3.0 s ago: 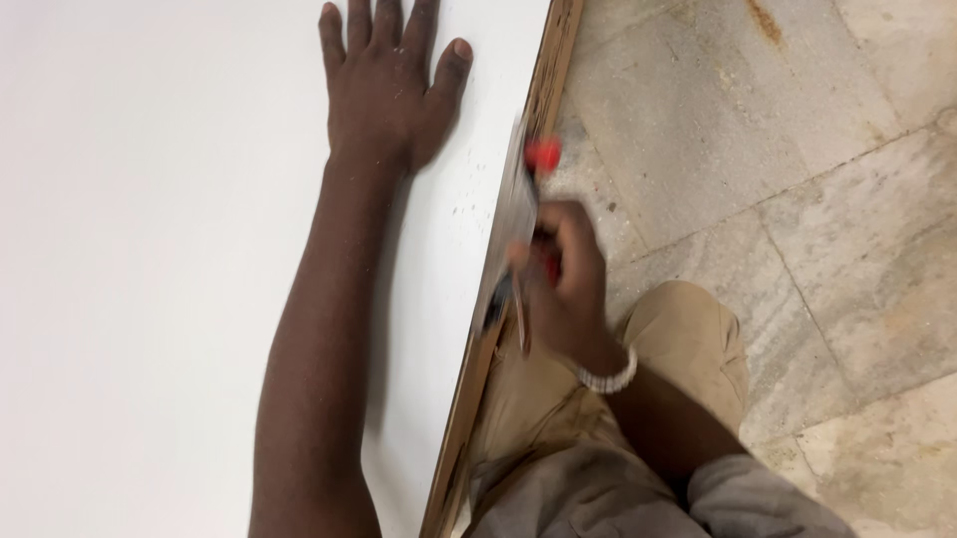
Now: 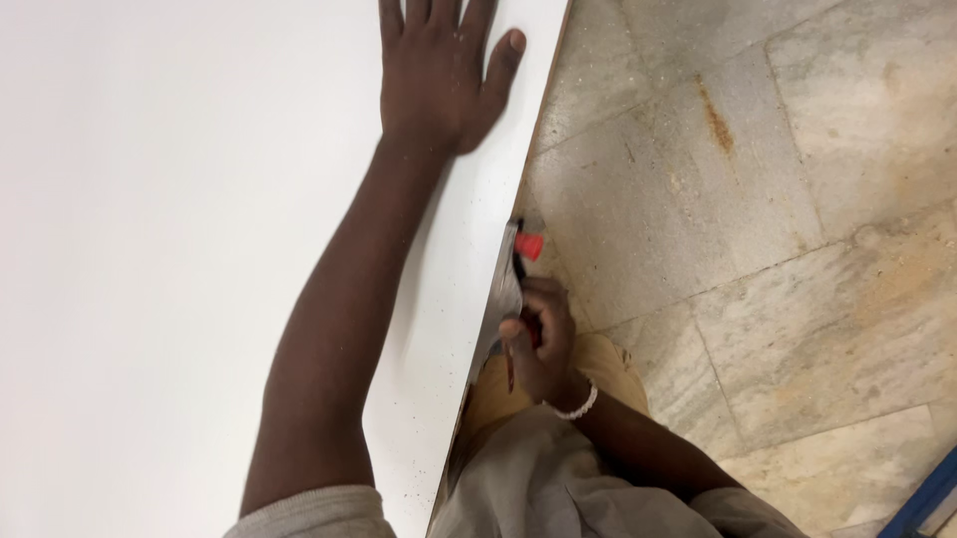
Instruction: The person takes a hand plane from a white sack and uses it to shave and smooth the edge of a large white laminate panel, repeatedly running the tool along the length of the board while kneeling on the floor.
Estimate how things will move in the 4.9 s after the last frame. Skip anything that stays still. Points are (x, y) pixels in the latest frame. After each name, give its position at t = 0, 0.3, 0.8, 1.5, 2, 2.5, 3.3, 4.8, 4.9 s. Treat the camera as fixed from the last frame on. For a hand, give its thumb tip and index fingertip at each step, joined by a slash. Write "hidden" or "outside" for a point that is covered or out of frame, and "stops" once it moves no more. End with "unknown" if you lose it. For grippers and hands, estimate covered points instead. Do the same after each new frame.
metal hand plane with red handles: (507, 293) (569, 47) (573, 48) (569, 81) (560, 82) (562, 94) (524, 206) (561, 72) (526, 211)
left hand: (518, 31)/outside (507, 17)/outside (508, 27)/outside (510, 8)/outside (501, 30)/outside (500, 25)/outside (488, 30)/outside (503, 15)/outside (511, 7)/outside
right hand: (511, 314)/(512, 281) (588, 32)/(583, 43) (587, 42)/(583, 43) (569, 93)/(574, 79) (537, 107)/(557, 77) (556, 105)/(558, 73) (529, 228)/(525, 200) (571, 91)/(568, 89) (522, 235)/(532, 200)

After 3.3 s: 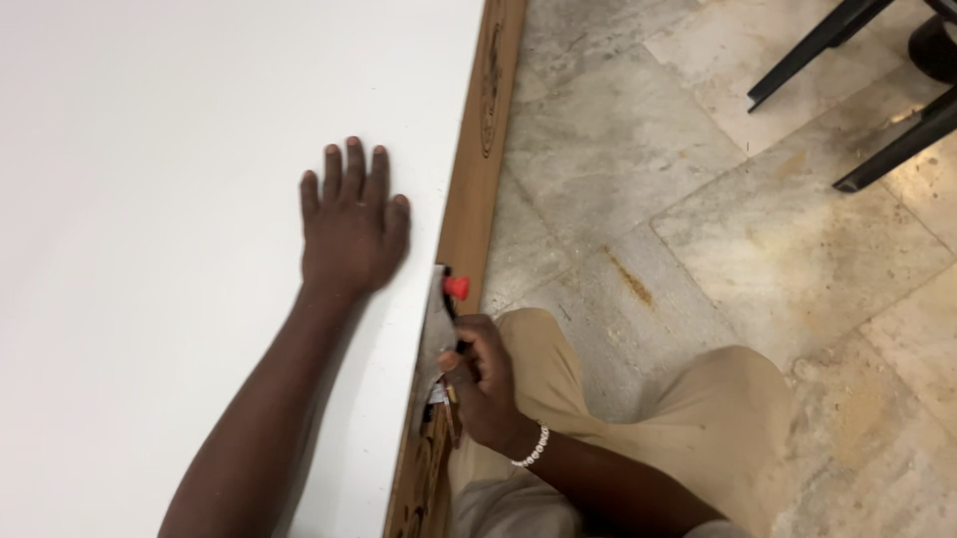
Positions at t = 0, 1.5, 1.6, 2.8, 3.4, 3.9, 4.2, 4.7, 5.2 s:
metal hand plane with red handles: (440, 335) (459, 224) (437, 334) (452, 258) (469, 189) (459, 205) (464, 171) (476, 88) (490, 6)
left hand: (398, 199)/(374, 153) (413, 193)/(404, 171) (416, 185)/(403, 151) (426, 146)/(411, 100) (430, 136)/(417, 90) (430, 126)/(416, 78) (434, 102)/(419, 60) (446, 59)/(427, 21) (445, 37)/(424, 7)
right hand: (443, 353)/(442, 332) (467, 235)/(468, 238) (433, 354)/(444, 327) (458, 266)/(462, 261) (485, 197)/(488, 192) (468, 214)/(468, 211) (479, 163)/(478, 158) (487, 81)/(488, 86) outside

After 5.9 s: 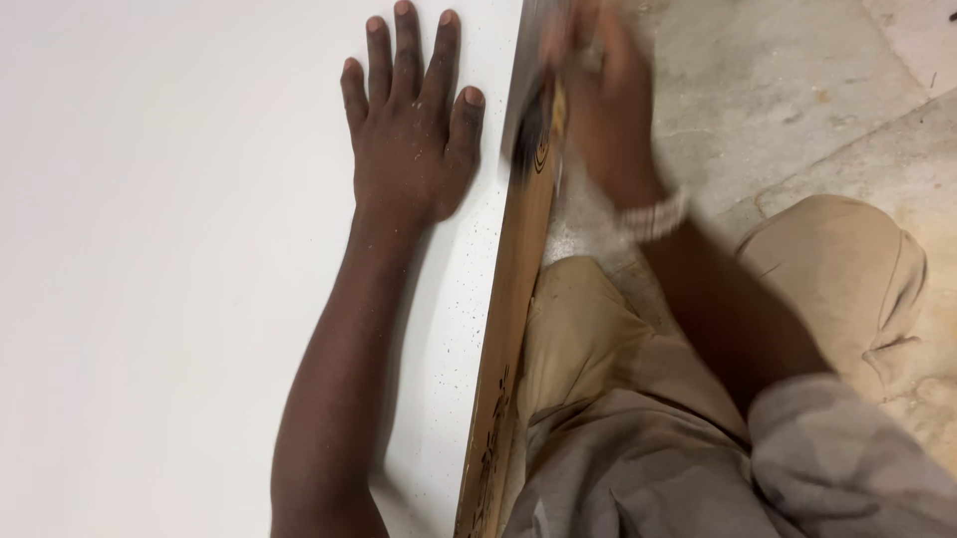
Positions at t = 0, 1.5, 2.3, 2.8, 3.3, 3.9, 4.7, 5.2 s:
metal hand plane with red handles: (532, 63) (529, 3) (560, 62) outside outside outside (586, 39) (587, 1)
left hand: (471, 85)/(443, 12) (482, 64)/(430, 22) unknown
right hand: (553, 63)/(556, 47) outside (576, 44)/(569, 40) outside outside outside (591, 18)/(609, 12) outside

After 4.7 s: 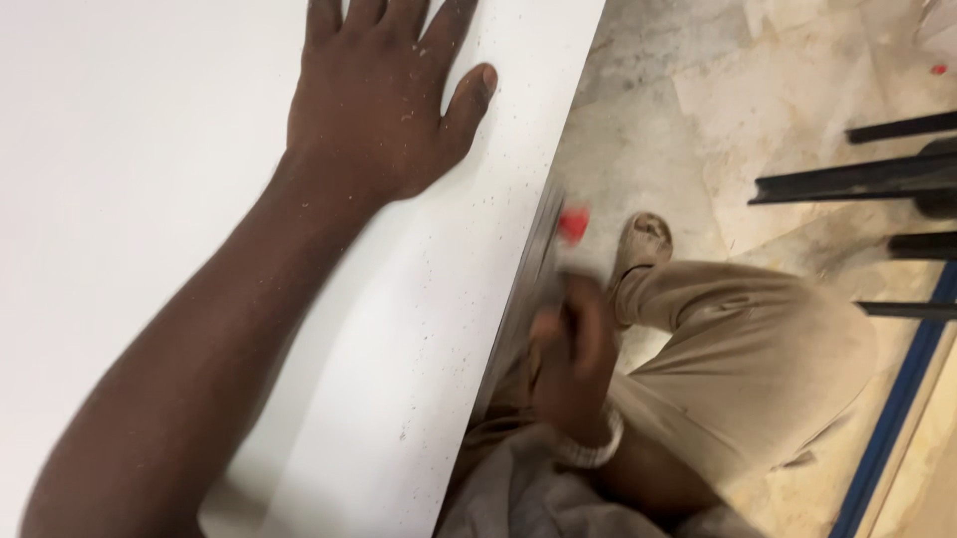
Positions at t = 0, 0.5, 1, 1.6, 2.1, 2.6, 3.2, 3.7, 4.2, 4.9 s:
metal hand plane with red handles: (535, 291) (542, 255) (564, 126) (604, 20) (591, 55) (584, 72) outside outside outside outside
left hand: (472, 64)/outside (489, 78)/outside outside outside outside outside outside outside outside outside
right hand: (549, 290)/(556, 258) (563, 248)/(550, 229) (595, 105)/(582, 94) (615, 19)/(605, 13) (605, 39)/(601, 32) (613, 26)/(612, 38) outside (620, 7)/outside unknown

